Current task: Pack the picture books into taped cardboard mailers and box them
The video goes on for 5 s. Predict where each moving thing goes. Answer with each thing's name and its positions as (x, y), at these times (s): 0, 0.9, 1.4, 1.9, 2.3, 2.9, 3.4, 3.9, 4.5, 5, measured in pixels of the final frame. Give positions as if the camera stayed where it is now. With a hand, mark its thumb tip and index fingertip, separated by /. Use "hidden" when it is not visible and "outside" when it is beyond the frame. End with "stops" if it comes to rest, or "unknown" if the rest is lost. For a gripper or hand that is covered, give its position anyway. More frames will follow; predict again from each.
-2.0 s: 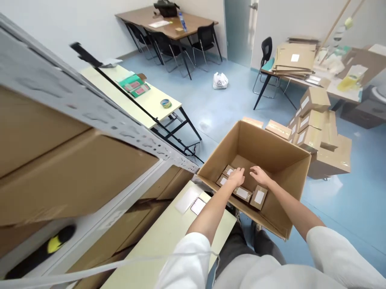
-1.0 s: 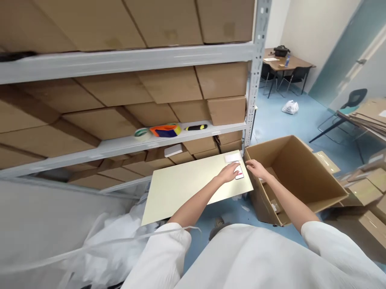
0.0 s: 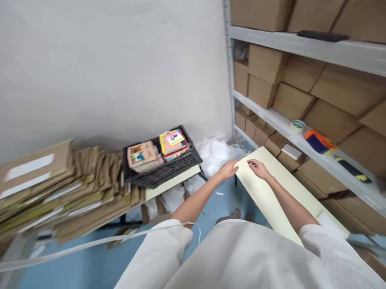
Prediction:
small pink and yellow picture book: (174, 138) (174, 138) (173, 141) (197, 141) (237, 157) (259, 164) (259, 165) (258, 162) (258, 160) (255, 159)
left hand: (238, 168)/(241, 162) (168, 164)/(172, 157) (168, 152)/(174, 147) (187, 141)/(191, 137) (232, 154)/(236, 154) (254, 164)/(255, 164) (257, 167)/(258, 168) (257, 163)/(256, 164) (259, 163)/(258, 165) (255, 161)/(254, 163)
right hand: (250, 165)/(246, 163) (181, 152)/(179, 151) (181, 142)/(183, 139) (202, 136)/(201, 135) (243, 151)/(242, 148) (260, 170)/(262, 171) (260, 170)/(260, 169) (259, 169)/(260, 170) (258, 167)/(258, 166) (256, 170)/(258, 169)

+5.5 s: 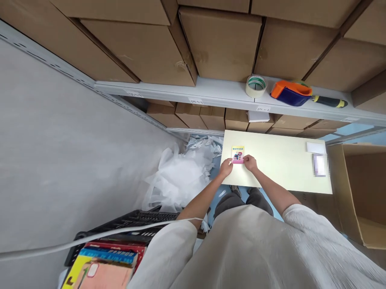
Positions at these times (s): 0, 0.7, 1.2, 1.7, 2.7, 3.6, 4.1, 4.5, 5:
small pink and yellow picture book: (238, 155) (233, 147) (230, 140) stops
black and yellow utility knife: (329, 101) (329, 101) (329, 101) (329, 101) (329, 101) (327, 103) (307, 159) (302, 163) (304, 165)
left hand: (233, 164)/(234, 160) (229, 165)/(233, 156) (227, 158)/(230, 149) (227, 155)/(230, 147) (246, 160)/(251, 155) (273, 162)/(276, 158) (282, 168)/(284, 166) (279, 173)/(280, 171) (275, 169)/(277, 166)
right hand: (245, 161)/(243, 160) (240, 166)/(235, 157) (236, 158)/(232, 150) (235, 157)/(231, 150) (280, 153)/(276, 146) (331, 112)/(331, 103) (307, 163)/(308, 160) (301, 168)/(302, 166) (305, 144)/(301, 141)

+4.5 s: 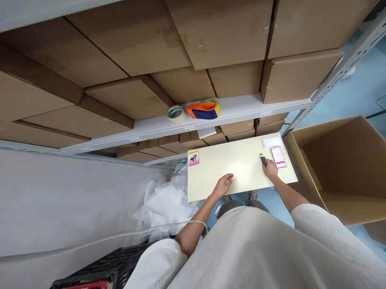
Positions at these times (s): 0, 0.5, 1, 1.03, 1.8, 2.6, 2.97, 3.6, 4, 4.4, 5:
orange and blue tape dispenser: (203, 110) (203, 110) (202, 112) (202, 111) (231, 142) (254, 159) (252, 157) (253, 161) stops
left hand: (231, 179)/(234, 177) (223, 177)/(226, 173) (204, 178)/(208, 174) (203, 179)/(207, 174) (220, 179)/(224, 175) (229, 182)/(232, 179) (224, 184)/(226, 179) (183, 208)/(184, 201) (167, 207)/(166, 201) (172, 203)/(170, 199) (170, 202)/(168, 198)
right hand: (264, 165)/(265, 163) (245, 145)/(243, 143) (207, 116)/(206, 107) (206, 116)/(205, 107) (231, 151)/(232, 147) (251, 166)/(251, 163) (244, 162)/(246, 162) (191, 182)/(192, 183) (172, 191)/(172, 192) (175, 192)/(175, 193) (168, 195)/(168, 194)

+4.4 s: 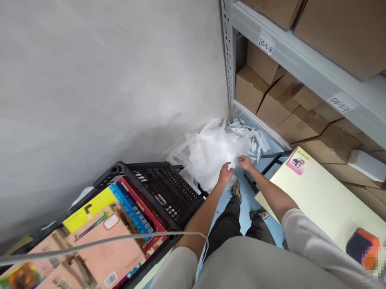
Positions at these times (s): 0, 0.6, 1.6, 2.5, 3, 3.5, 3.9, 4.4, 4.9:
small pink and yellow picture book: (298, 161) (298, 161) (298, 161) (298, 161) (298, 161) (298, 161) (299, 161) (297, 160) (310, 176)
thin white foam wrapping sheet: hidden (226, 158) (295, 190) (299, 189) (295, 190) (291, 192) stops
left hand: (232, 167)/(232, 161) (231, 165)/(232, 158) (322, 211)/(327, 200) (309, 208)/(311, 196) (299, 213)/(307, 203) (287, 207)/(295, 196) (287, 175)/(291, 165) (289, 169)/(293, 162) (298, 180)/(306, 174)
right hand: (239, 159)/(237, 158) (234, 155)/(233, 153) (342, 224)/(335, 210) (332, 222)/(331, 210) (317, 222)/(315, 211) (309, 222)/(309, 211) (299, 188)/(299, 180) (298, 172)/(299, 166) (311, 184)/(309, 181)

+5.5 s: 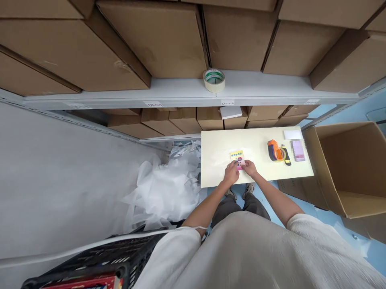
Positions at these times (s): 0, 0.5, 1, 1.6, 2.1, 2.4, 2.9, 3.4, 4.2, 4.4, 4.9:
small pink and yellow picture book: (238, 159) (238, 160) (238, 160) (237, 158) (236, 158) (232, 157) (227, 162) (237, 159) (245, 156) stops
thin white foam wrapping sheet: (232, 161) (237, 162) (237, 161) (237, 159) (236, 159) (232, 158) (227, 162) (237, 159) (244, 156) stops
left hand: (236, 172)/(239, 163) (236, 175)/(238, 164) (236, 175)/(238, 164) (235, 174)/(241, 164) (241, 167)/(239, 163) (236, 165)/(234, 163) (218, 166)/(220, 163) (231, 168)/(234, 161) (249, 164)/(253, 161) (255, 165)/(259, 161) (258, 166)/(262, 162)
right hand: (241, 165)/(242, 164) (251, 163)/(254, 160) (246, 164)/(245, 159) (244, 165)/(242, 163) (242, 158)/(242, 161) (237, 155)/(236, 160) (234, 162)/(233, 161) (244, 159)/(244, 156) (283, 159)/(282, 156) (286, 161)/(286, 158) (286, 159)/(286, 155)

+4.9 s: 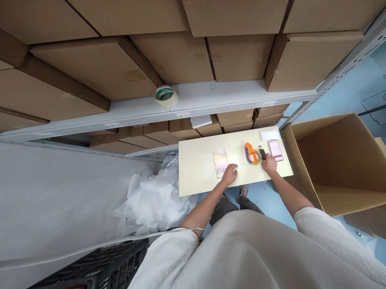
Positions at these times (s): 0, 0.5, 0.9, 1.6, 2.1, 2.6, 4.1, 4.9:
black and yellow utility knife: (263, 154) (234, 162) (207, 169) (202, 163) (203, 180) (203, 188) (234, 141) (232, 92)
left hand: (234, 171)/(238, 167) (221, 175)/(225, 169) (197, 183)/(201, 178) (193, 182)/(196, 174) (194, 182)/(196, 173) (193, 184)/(196, 175) (221, 172)/(224, 166) (221, 171)/(224, 168)

